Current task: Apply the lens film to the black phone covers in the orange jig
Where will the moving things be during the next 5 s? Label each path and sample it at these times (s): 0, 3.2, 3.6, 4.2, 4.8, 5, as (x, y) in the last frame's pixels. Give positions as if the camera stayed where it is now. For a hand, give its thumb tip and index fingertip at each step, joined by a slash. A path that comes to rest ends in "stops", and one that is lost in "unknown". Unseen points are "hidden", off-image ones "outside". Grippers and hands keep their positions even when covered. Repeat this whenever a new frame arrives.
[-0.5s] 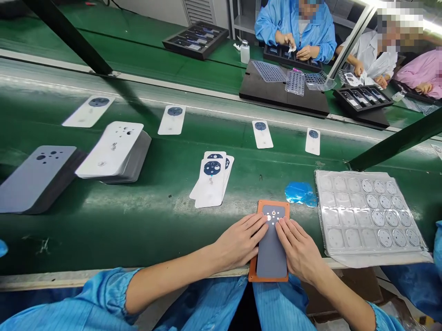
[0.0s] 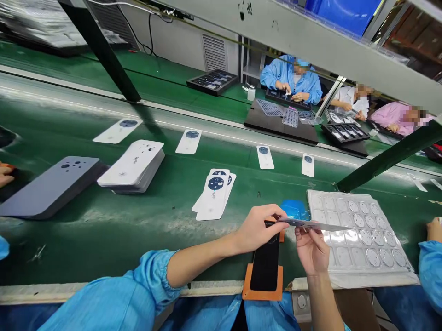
white phone back cover: (314, 224) (313, 165) stops
white phone back cover: (308, 165) (279, 183) (269, 174) (254, 158) (255, 172) (260, 184)
round camera lens piece: hidden (381, 260) (363, 240) (271, 232) stops
left hand: (287, 223)/(288, 222) (280, 192)/(273, 190) unknown
right hand: (309, 229)/(311, 225) (377, 263)/(378, 256) (366, 243)/(363, 237) (270, 224)/(280, 228) (276, 229)/(271, 223) (282, 207)/(279, 203)

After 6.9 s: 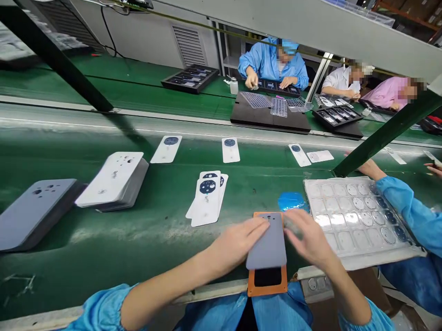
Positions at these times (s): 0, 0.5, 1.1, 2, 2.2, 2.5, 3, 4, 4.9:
white phone back cover: (267, 241) (270, 248) (268, 251) (287, 241) (312, 222) (302, 221) (301, 187) (295, 155) (295, 155)
white phone back cover: (299, 154) (299, 154) (299, 154) (299, 154) (299, 154) (299, 154) (299, 154) (311, 147) hidden
left hand: (255, 237)/(271, 224) (256, 241)/(268, 235) (257, 252)/(264, 233) (261, 236)/(267, 215) (275, 218)/(275, 219) (285, 225)/(289, 226) (278, 199)/(274, 202) (265, 185)/(266, 191) unknown
right hand: (293, 223)/(286, 215) (284, 240)/(272, 231) (282, 244)/(269, 229) (294, 240)/(283, 232) (307, 225)/(301, 219) (311, 219)/(303, 204) (296, 190)/(290, 182) (318, 147)/(322, 145) (366, 221)/(367, 214)

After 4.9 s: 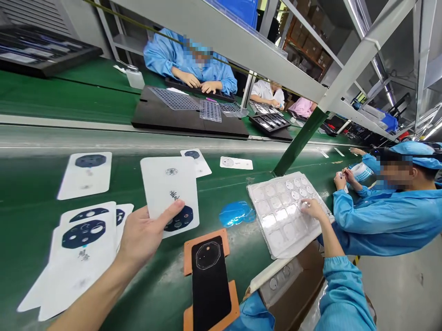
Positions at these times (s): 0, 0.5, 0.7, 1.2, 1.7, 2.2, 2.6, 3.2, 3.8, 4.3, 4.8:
white phone back cover: hidden hidden (121, 188) (134, 189) (166, 213) (181, 219) (157, 204) (208, 286) (209, 282) (207, 284) (206, 284)
round camera lens piece: (304, 206) (254, 217) (204, 251) (195, 261) (201, 258) (201, 258) (201, 258) hidden hidden hidden hidden
right hand: (303, 210)/(303, 203) (260, 221)/(258, 214) (222, 251)/(206, 253) (210, 255)/(198, 256) (205, 207)/(201, 207) (206, 205)/(202, 206) (234, 201)/(233, 205) (226, 267)/(211, 263) (226, 263)/(212, 258) (224, 273)/(210, 257) (230, 278)/(215, 262)

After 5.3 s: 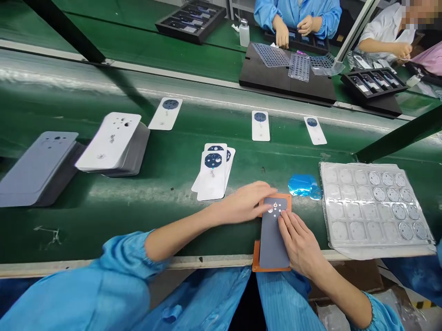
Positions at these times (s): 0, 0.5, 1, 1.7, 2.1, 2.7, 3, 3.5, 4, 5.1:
white phone back cover: (274, 234) (274, 234) (274, 237) (276, 234) (301, 207) (306, 207) (306, 205) (307, 206) (306, 207) (337, 185)
left hand: (272, 216)/(279, 201) (282, 209)/(279, 200) (286, 214)/(280, 200) (285, 214)/(283, 200) (293, 205)/(292, 195) (290, 215)/(293, 196) (288, 215)/(293, 196) (293, 215)/(296, 195) (294, 212)/(295, 196) (313, 193)/(311, 196)
right hand: (286, 243)/(278, 218) (288, 241)/(279, 219) (290, 243)/(280, 226) (292, 244)/(280, 229) (306, 218)/(305, 212) (309, 214)/(309, 210) (309, 215)/(310, 210) (310, 215)/(312, 213) (311, 218)/(313, 214) (341, 220)/(336, 210)

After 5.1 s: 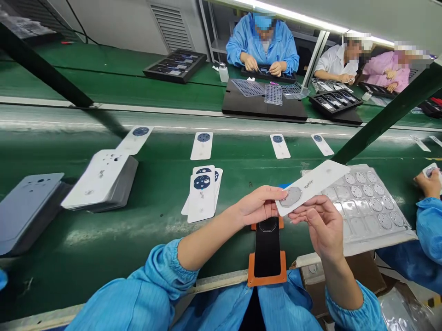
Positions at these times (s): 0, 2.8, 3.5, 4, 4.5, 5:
white phone back cover: (312, 187) (285, 145) stops
white phone back cover: (280, 146) hidden (202, 195) stops
white phone back cover: (202, 145) (202, 145) (204, 140) (255, 167) (252, 158) (227, 145)
round camera lens piece: hidden hidden hidden hidden (383, 216) (332, 217)
left hand: (289, 195)/(289, 199) (197, 143)/(206, 151) (165, 139)/(172, 136) (256, 172)/(256, 178) (261, 163)/(257, 160) (248, 158)/(242, 152)

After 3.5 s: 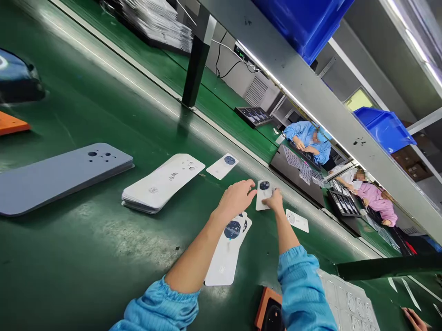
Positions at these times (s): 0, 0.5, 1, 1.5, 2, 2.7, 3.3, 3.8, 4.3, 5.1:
white phone back cover: (263, 195) (331, 272) (314, 250) (315, 238) (312, 235) (333, 283) (341, 293) (311, 257) outside outside
round camera lens piece: hidden hidden outside outside (290, 323) (294, 330) (294, 330) (294, 330) hidden hidden
left hand: (255, 191)/(257, 187) (316, 268)/(308, 272) (312, 254)/(304, 245) (315, 251)/(304, 236) (313, 232)/(306, 233) (333, 288)/(332, 285) (332, 295)/(336, 282) (306, 254)/(305, 248) outside outside/(281, 327)
right hand: (263, 200)/(274, 191) (369, 288)/(365, 271) outside unknown

